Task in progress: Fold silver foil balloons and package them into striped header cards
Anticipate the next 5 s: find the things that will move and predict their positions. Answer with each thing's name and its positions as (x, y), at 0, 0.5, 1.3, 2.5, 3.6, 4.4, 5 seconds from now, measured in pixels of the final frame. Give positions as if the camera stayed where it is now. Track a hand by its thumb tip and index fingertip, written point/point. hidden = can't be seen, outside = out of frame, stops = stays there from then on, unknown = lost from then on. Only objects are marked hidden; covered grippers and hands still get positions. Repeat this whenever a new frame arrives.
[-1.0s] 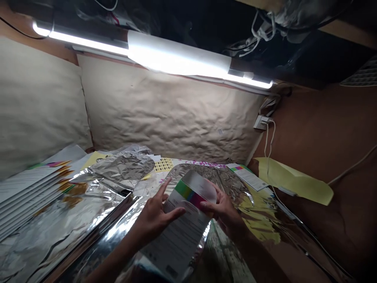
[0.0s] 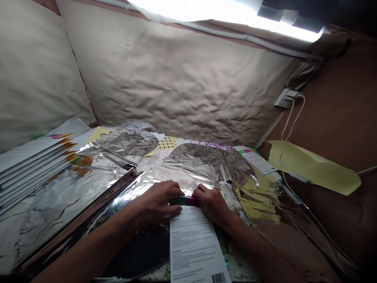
white package with rainbow-striped header: (194, 242) (191, 244) (193, 250) (173, 228) (171, 227) (177, 231) (181, 228)
left hand: (177, 207)/(187, 199) (180, 219)/(191, 203) (181, 221)/(189, 212) (185, 187)/(180, 192) (187, 189)/(180, 192) (187, 194)/(183, 195) (188, 190)/(183, 190)
right hand: (198, 196)/(195, 198) (195, 216)/(191, 207) (193, 219)/(189, 203) (192, 190)/(186, 188) (193, 193)/(187, 192) (190, 195)/(183, 183) (196, 184)/(187, 189)

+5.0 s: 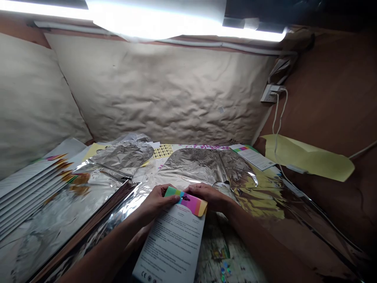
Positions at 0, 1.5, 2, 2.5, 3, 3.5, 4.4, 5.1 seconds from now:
white package with rainbow-striped header: (174, 236) (148, 171) (7, 176) outside stops
silver foil balloon: (68, 212) (68, 212) (68, 212) (88, 196) (105, 207) (145, 216) (153, 226) (145, 227)
left hand: (181, 196)/(178, 197) (153, 199)/(141, 157) (53, 165)/(47, 161) (100, 169)/(93, 168) (151, 174)/(154, 172) (141, 253)/(148, 232) outside/(128, 237) (133, 275)/(132, 237)
right hand: (189, 189)/(182, 196) (194, 179)/(192, 165) (180, 196)/(179, 177) (177, 205)/(171, 192) (183, 163)/(178, 167) (185, 158)/(188, 164) (182, 173)/(183, 168) (131, 183)/(139, 175)

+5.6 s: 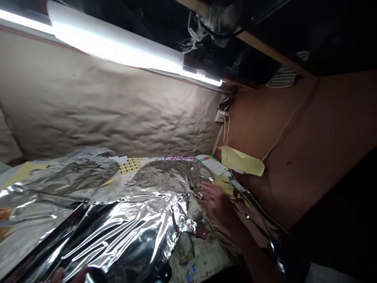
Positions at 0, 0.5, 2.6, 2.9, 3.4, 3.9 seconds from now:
silver foil balloon: (236, 216) (246, 216) (248, 215) (240, 217) (243, 212) (244, 205)
right hand: (204, 196)/(201, 189) (240, 207)/(235, 200) (239, 163)/(237, 173) (282, 224)/(280, 222) (280, 241)/(282, 245) (271, 218)/(273, 209)

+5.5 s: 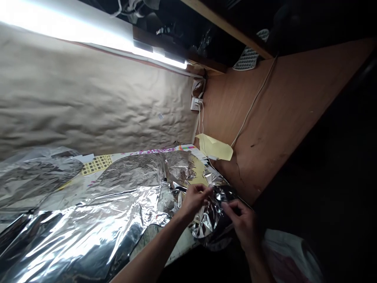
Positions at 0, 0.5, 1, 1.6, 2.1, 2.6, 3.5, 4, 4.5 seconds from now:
silver foil balloon: (200, 200) (200, 195) (146, 190) (66, 270) (69, 261) (52, 258) outside (110, 260) (123, 246)
left hand: (215, 187)/(210, 193) (153, 160)/(155, 162) (52, 204)/(54, 203) outside outside (25, 183)/(18, 185) unknown
right hand: (225, 202)/(228, 210) (230, 195)/(231, 183) (190, 167)/(190, 164) (118, 208)/(117, 194) (97, 222)/(103, 196) (84, 192)/(93, 160) outside unknown

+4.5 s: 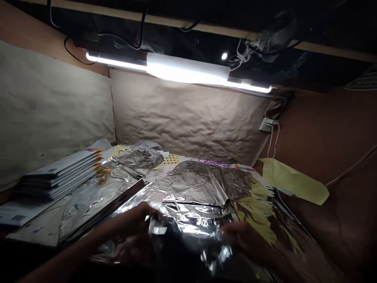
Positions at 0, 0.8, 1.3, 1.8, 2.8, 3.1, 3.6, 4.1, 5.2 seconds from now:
silver foil balloon: (190, 232) (196, 190) (196, 190) (184, 193) (177, 221) (175, 225) (178, 232) (175, 210) (181, 209)
right hand: (225, 235)/(222, 236) (207, 173)/(209, 170) (201, 171)/(205, 175) (209, 174)/(214, 180) (202, 237)/(201, 217) (198, 265)/(191, 237) (200, 270)/(189, 261) (192, 202)/(200, 213) (191, 214)/(189, 197)

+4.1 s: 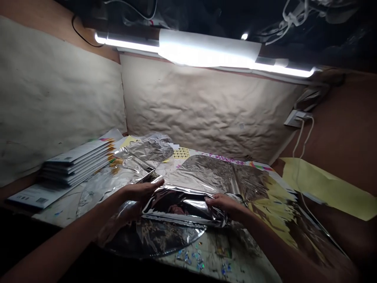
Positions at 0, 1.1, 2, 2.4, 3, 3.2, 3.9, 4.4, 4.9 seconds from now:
silver foil balloon: (186, 207) (192, 205) (183, 221) (188, 236) (191, 216) (192, 216) (188, 230) (186, 239) (186, 211)
left hand: (166, 184)/(156, 199) (188, 210)/(184, 189) (172, 236)/(171, 215) (163, 252)/(179, 252) (181, 226)/(172, 235) (177, 227)/(174, 213) (175, 277)/(185, 229) (163, 253)/(183, 239) (175, 218)/(177, 215)
right hand: (204, 200)/(212, 211) (202, 212)/(200, 194) (217, 220)/(212, 201) (199, 276)/(185, 260) (202, 226)/(209, 202) (206, 217)/(208, 204) (200, 215)/(199, 215) outside/(200, 231) (200, 211)/(199, 203)

